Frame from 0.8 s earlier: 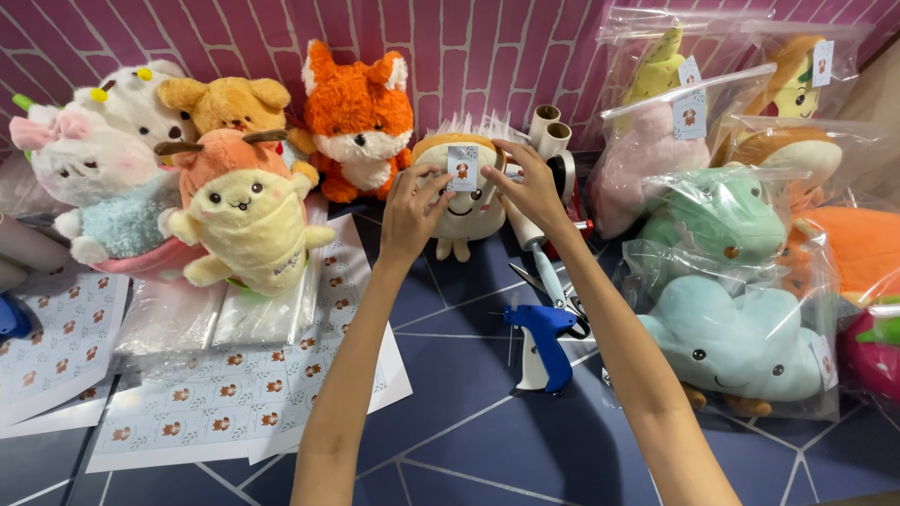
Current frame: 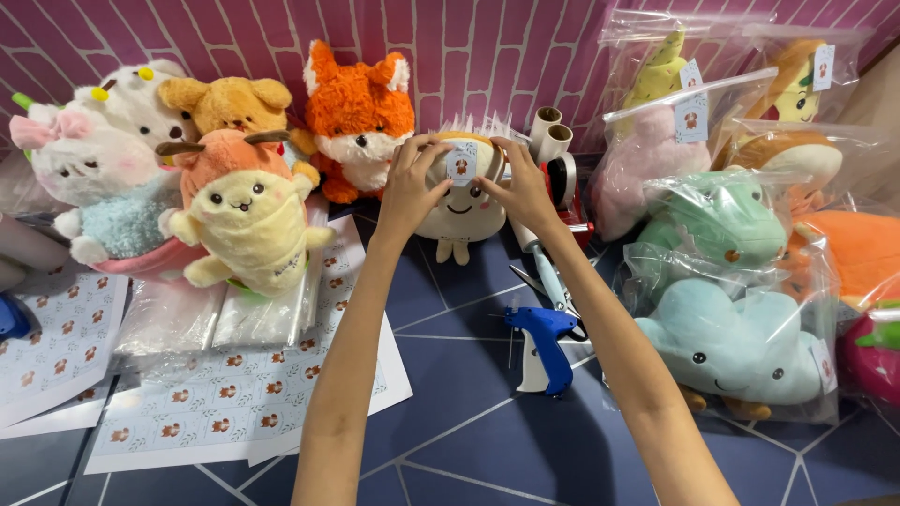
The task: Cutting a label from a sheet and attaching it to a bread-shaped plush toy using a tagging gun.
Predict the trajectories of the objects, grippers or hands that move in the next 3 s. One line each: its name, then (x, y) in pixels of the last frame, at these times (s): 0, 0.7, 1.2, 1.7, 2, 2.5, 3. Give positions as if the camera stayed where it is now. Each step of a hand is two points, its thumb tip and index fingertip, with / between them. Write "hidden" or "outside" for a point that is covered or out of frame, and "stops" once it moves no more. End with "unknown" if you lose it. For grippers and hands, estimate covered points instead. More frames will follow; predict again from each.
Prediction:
left hand: (450, 183)/(451, 148) (401, 253)/(405, 234) (395, 281)/(396, 270) (397, 282)/(397, 271) (395, 281)/(389, 274) (393, 281)/(389, 276) (365, 286)/(387, 273)
right hand: (472, 183)/(491, 140) (532, 270)/(528, 260) (534, 366)/(559, 352) (562, 366)/(576, 347) (560, 361)/(573, 344) (554, 353)/(567, 333) (547, 341)/(555, 329)

